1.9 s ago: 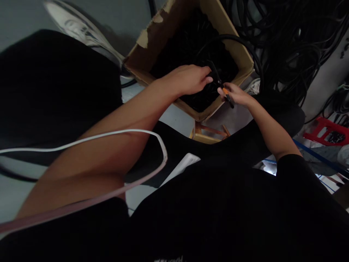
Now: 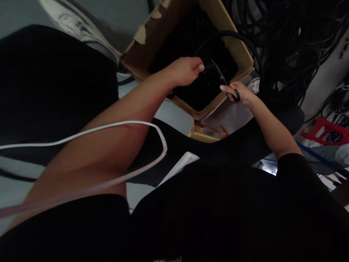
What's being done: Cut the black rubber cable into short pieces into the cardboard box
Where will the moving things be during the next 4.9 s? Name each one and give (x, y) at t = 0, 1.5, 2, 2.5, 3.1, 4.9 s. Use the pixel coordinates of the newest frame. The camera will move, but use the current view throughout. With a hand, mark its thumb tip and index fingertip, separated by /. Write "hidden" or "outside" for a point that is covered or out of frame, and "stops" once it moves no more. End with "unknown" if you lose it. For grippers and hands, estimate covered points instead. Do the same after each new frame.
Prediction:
black scissors with orange trim: (227, 84) hidden (223, 90) (220, 89) hidden (223, 88)
long black rubber cable: (207, 67) hidden hidden (212, 81) (214, 78) (215, 78)

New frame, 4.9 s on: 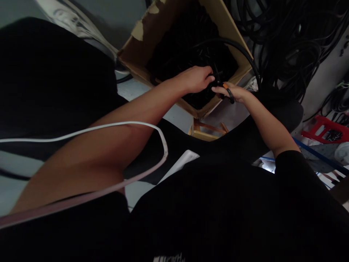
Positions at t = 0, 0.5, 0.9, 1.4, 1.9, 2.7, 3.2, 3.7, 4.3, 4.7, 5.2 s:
black scissors with orange trim: (223, 86) (225, 86) (226, 86) (222, 88) (224, 87) (227, 85) (223, 86) (221, 86) (224, 86) (225, 82) (227, 77)
long black rubber cable: (214, 76) (212, 73) (208, 66) (213, 77) (214, 78) (209, 71) (213, 75) (213, 76) (211, 73) (210, 74) (212, 79)
left hand: (213, 80)/(214, 79) (210, 75)/(211, 82) (211, 76)/(210, 75) (213, 83)/(211, 85) (212, 79)/(209, 86) (211, 76)/(207, 75) (214, 78)/(212, 76) (212, 79)/(212, 78) (213, 74)/(211, 77) (214, 78)/(209, 77) (220, 88)/(215, 84)
right hand: (202, 90)/(218, 90) (207, 83)/(224, 90) (207, 89)/(219, 90) (204, 94)/(216, 91) (202, 88)/(218, 88) (207, 83)/(222, 89) (203, 91)/(216, 90) (201, 90)/(215, 89) (202, 82)/(221, 89) unknown

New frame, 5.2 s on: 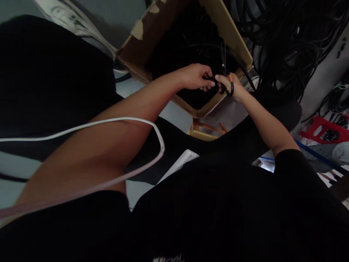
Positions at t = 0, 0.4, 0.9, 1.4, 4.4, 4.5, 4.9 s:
black scissors with orange trim: (226, 76) (228, 81) (224, 85) (225, 83) (220, 87) (219, 88) (226, 82)
long black rubber cable: (212, 79) (208, 63) (213, 73) (212, 74) hidden (207, 77) (218, 80)
left hand: (220, 87)/(215, 84) (208, 67)/(207, 66) (212, 76)/(212, 76) (212, 75)/(211, 79) unknown
right hand: (207, 65)/(218, 79) (211, 79)/(219, 84) (209, 91)/(219, 89) (209, 76)/(219, 84) (201, 87)/(213, 88) (202, 88)/(213, 88) (213, 74)/(216, 75)

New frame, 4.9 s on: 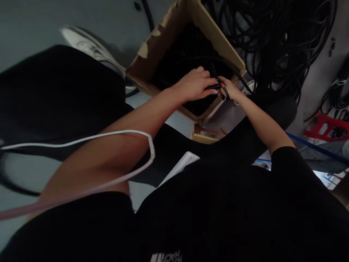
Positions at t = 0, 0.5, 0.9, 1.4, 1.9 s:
black scissors with orange trim: (221, 87) (219, 88) (211, 112) (223, 98) (228, 100)
long black rubber cable: (214, 85) (210, 84) (163, 86) (205, 58) (217, 53)
left hand: (216, 92)/(216, 86) (227, 94)/(217, 87) (99, 76)/(114, 82) (201, 150)/(194, 151) (199, 142)/(198, 134)
right hand: (209, 81)/(212, 82) (205, 81)/(209, 80) (198, 117)/(200, 110) (210, 98)/(218, 93) (213, 101)/(217, 95)

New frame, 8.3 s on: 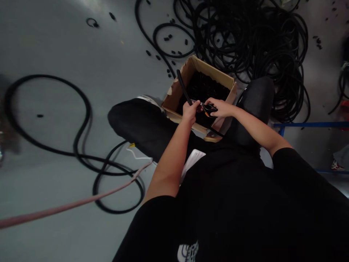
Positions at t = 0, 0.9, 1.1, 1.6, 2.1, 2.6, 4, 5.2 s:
black scissors with orange trim: (207, 108) (203, 108) (204, 108) (204, 107) (207, 107) (217, 98) (221, 104) (220, 109)
long black rubber cable: hidden (187, 100) (187, 100) (188, 100) (192, 100) (184, 91) (193, 96) (210, 111)
right hand: (212, 114)/(205, 107) (206, 96)/(207, 96) (206, 95)/(207, 94) (206, 109)/(195, 94) (209, 109)/(203, 103) (205, 95)/(210, 101) (210, 102)/(210, 104) (209, 115)/(217, 111)

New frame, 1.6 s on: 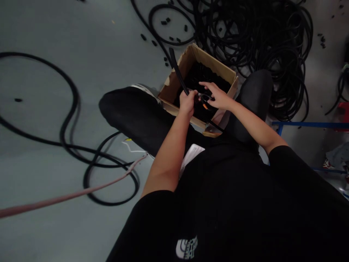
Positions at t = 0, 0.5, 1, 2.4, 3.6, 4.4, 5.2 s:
black scissors with orange trim: (204, 100) (207, 101) (219, 92) (222, 99) (220, 104) (220, 104) (218, 105)
long black rubber cable: (187, 92) (192, 92) (184, 82) (193, 88) (210, 106) stops
left hand: (200, 84)/(192, 92) (207, 89)/(197, 92) (184, 71)/(191, 87) (199, 85)/(200, 88) (217, 101)/(209, 108) (214, 103)/(209, 106) (214, 104)/(211, 108)
right hand: (207, 103)/(195, 87) (209, 103)/(203, 96) (207, 88)/(211, 94) (211, 96)/(210, 98) (209, 110)/(217, 106) (215, 110)/(217, 108) (212, 114)/(215, 109)

